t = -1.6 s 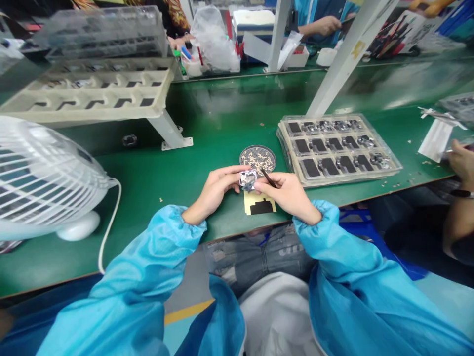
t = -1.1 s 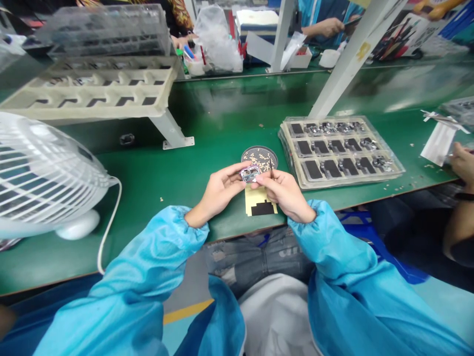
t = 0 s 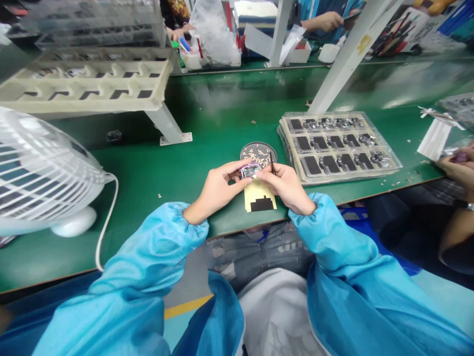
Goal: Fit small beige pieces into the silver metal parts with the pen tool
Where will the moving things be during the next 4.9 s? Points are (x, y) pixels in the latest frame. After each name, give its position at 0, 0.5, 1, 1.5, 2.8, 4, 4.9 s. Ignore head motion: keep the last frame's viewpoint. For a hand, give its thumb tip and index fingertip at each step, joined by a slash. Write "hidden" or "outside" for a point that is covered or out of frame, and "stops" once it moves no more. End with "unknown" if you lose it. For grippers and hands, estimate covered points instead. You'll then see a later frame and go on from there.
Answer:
black pen tool: (272, 163) (272, 164) (266, 169) (268, 169) (267, 175) (260, 170) (309, 193)
silver metal part: (250, 171) (249, 172) (248, 174) (248, 174) (246, 174) (242, 172) (201, 124)
small black screen module: (251, 170) (251, 171) (249, 173) (249, 172) (246, 173) (239, 171) hidden
left hand: (253, 181)/(253, 160) (255, 182)/(253, 161) (255, 178)/(254, 166) (255, 176)/(253, 168) (251, 178)/(254, 172) (242, 174)/(246, 169) (247, 112)/(245, 104)
right hand: (255, 173)/(262, 178) (253, 174)/(260, 171) (249, 177)/(252, 170) (251, 178)/(254, 169) (252, 179)/(253, 176) (250, 172)/(250, 171) (296, 194)/(288, 193)

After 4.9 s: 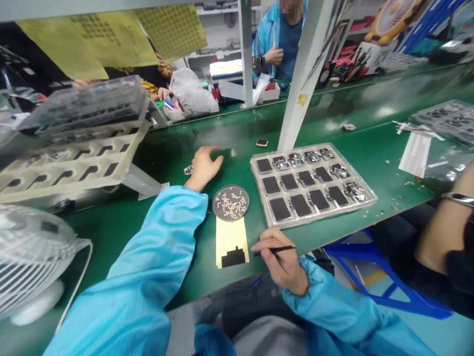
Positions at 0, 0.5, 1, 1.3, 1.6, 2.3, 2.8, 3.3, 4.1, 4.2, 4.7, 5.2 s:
black pen tool: (276, 249) (275, 233) (259, 228) (257, 231) (260, 233) (247, 233) (250, 232) (251, 233) (350, 164) (350, 164) (349, 163) (235, 226)
silver metal part: (261, 142) (253, 146) (209, 235) (220, 243) (223, 240) (223, 240) (222, 238) (221, 237) (209, 230) (210, 232) (211, 228) (207, 230)
small black screen module: hidden hidden (332, 178) (332, 178) (332, 178) (332, 178) (332, 178) (332, 178) (332, 178) (332, 178) (330, 178) (205, 245)
left hand: (221, 157)/(220, 149) (257, 152)/(254, 147) (217, 224)/(220, 219) (228, 236)/(228, 230) (229, 237)/(229, 228) (229, 235)/(229, 227) (226, 238)/(229, 226) (225, 239)/(227, 224) (216, 220)/(216, 217) (213, 217)/(217, 218) (214, 228)/(218, 215) (210, 219)/(216, 216)
right hand: (262, 251)/(252, 251) (257, 243)/(254, 244) (243, 240)/(245, 236) (240, 239)/(245, 236) (242, 239)/(244, 235) (233, 237)/(232, 235) (233, 240)/(232, 236) (238, 239)/(239, 239) (340, 174)/(355, 175) (340, 174)/(355, 176) (340, 177)/(353, 174) (220, 234)/(232, 223)

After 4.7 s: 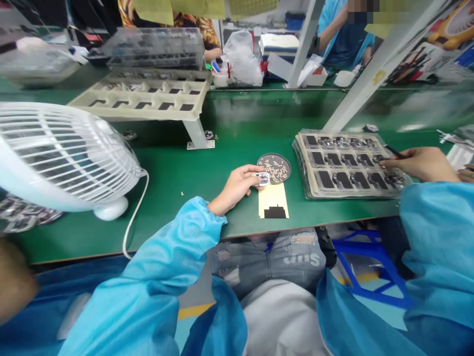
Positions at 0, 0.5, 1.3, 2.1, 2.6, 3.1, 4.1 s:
black pen tool: (395, 152) (293, 176) (286, 169) (286, 170) (290, 169) (286, 171) (282, 177)
silver metal part: (262, 179) (262, 178) (271, 172) (271, 174) (273, 173) (273, 174) (269, 178)
small black screen module: (378, 159) (284, 176) (274, 171) (272, 174) (274, 173) (274, 173) (269, 177)
left hand: (264, 180)/(265, 172) (265, 170)/(265, 172) (269, 182)/(270, 166) (271, 183)/(270, 167) (275, 184)/(272, 167) (273, 182)/(271, 168) (267, 181)/(268, 176)
right hand: (379, 166)/(395, 163) (281, 179)/(287, 176) (273, 175)/(275, 184) (271, 177)/(276, 182) (272, 178)/(279, 174) (273, 180)/(278, 173) (270, 182)/(272, 172)

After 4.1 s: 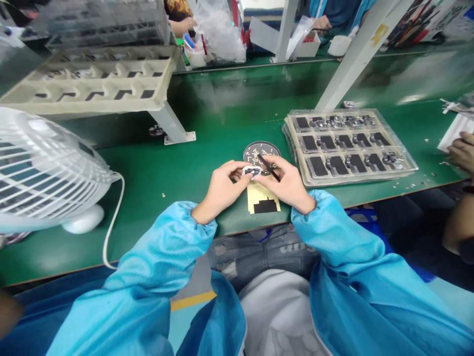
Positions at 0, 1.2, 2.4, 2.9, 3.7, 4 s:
black pen tool: (269, 168) (270, 170) (268, 188) (264, 187) stops
silver metal part: (252, 172) (232, 153) (212, 100) stops
left hand: (252, 175)/(254, 168) (232, 152)/(230, 144) (244, 141)/(243, 131) stops
right hand: (255, 175)/(258, 164) (262, 172)/(261, 171) (263, 192)/(263, 191) (262, 191)/(263, 190) (260, 193)/(261, 192) (260, 194)/(261, 194)

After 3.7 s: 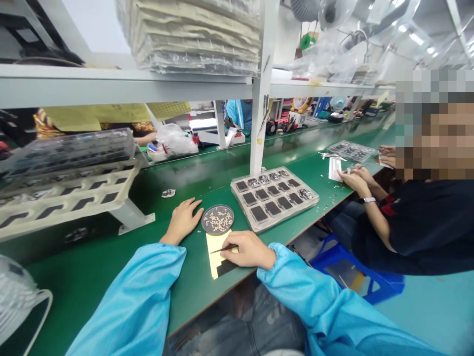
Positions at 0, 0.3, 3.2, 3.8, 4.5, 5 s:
left hand: (202, 208)/(201, 201) (202, 208)/(201, 202) (199, 213)/(196, 206) (197, 217)/(198, 207) (216, 188)/(217, 187) (236, 179)/(233, 175)
right hand: (222, 255)/(223, 253) (222, 256)/(223, 255) (226, 253)/(225, 250) (227, 253)/(225, 252) (227, 257)/(223, 257) (231, 247)/(224, 246)

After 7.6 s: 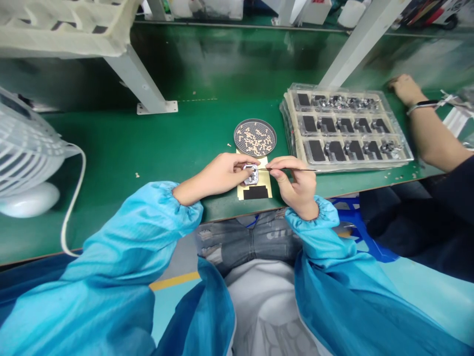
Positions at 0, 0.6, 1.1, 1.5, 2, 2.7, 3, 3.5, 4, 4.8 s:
black pen tool: (287, 169) (290, 170) (297, 169) (292, 169) (290, 169) (288, 169) (288, 171) (283, 170) (284, 171) (299, 178)
left hand: (253, 173)/(261, 165) (251, 172)/(261, 163) (255, 174)/(260, 167) (251, 174)/(260, 166) (252, 175)/(262, 167) (252, 174)/(261, 167) (252, 173)/(261, 165) (257, 172)/(264, 162) (257, 171)/(262, 164) (253, 163)/(258, 159)
right hand: (271, 171)/(270, 169) (274, 172)/(274, 170) (282, 170)/(282, 168) (276, 170)/(277, 168) (274, 171)/(273, 169) (271, 172)/(270, 169) (271, 172)/(270, 169) (267, 176)/(267, 172) (268, 177)/(266, 174) (280, 178)/(281, 173)

